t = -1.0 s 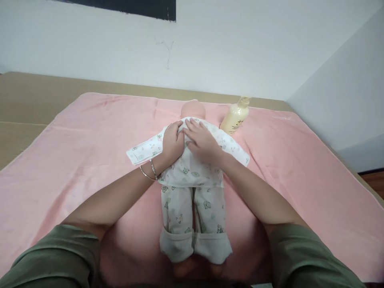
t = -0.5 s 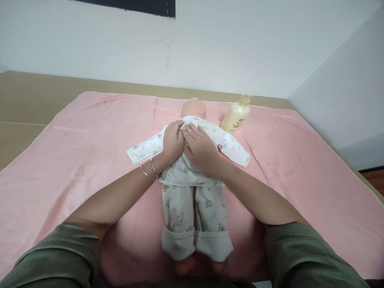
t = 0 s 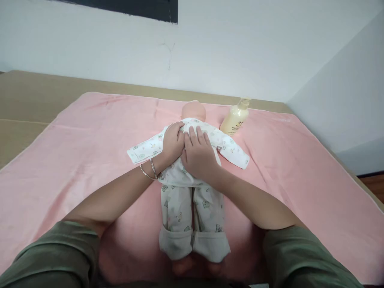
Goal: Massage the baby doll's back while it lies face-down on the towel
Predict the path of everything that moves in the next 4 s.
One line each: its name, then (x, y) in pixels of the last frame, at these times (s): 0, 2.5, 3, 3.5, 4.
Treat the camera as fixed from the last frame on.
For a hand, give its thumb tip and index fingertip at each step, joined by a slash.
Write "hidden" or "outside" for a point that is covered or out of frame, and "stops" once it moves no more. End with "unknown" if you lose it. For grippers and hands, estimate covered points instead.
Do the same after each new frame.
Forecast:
left hand: (181, 131)/(187, 124) (44, 278)/outside unknown

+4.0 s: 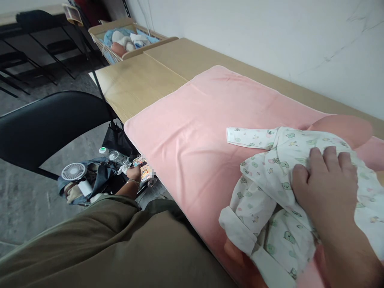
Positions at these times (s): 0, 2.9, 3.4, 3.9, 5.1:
right hand: (302, 163)/(312, 151) (301, 163)/(311, 149) (304, 162)/(314, 147) (303, 165)/(312, 147) outside

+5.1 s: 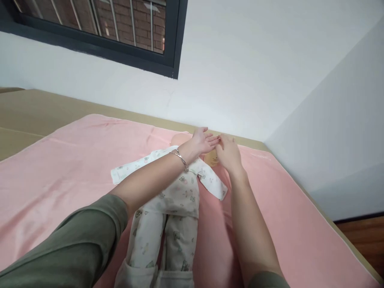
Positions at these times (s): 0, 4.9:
right hand: (219, 143)/(217, 136) (73, 284)/(94, 190)

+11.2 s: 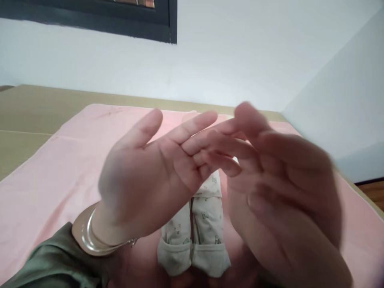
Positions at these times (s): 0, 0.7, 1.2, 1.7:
left hand: (162, 112)/(204, 110) (177, 120)/(205, 116) (206, 113)/(215, 122) (227, 92)/(229, 107)
right hand: (236, 176)/(250, 130) (279, 122)/(265, 96) (353, 91)/(353, 50) (238, 122)/(239, 103)

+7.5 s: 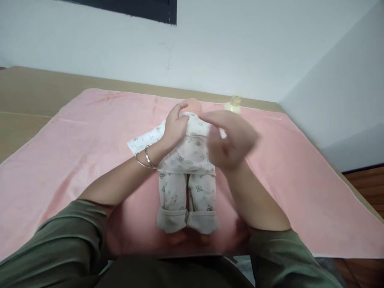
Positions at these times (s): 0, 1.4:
left hand: (185, 116)/(189, 104) (180, 124)/(184, 118)
right hand: (202, 124)/(187, 118) (189, 126)/(186, 117)

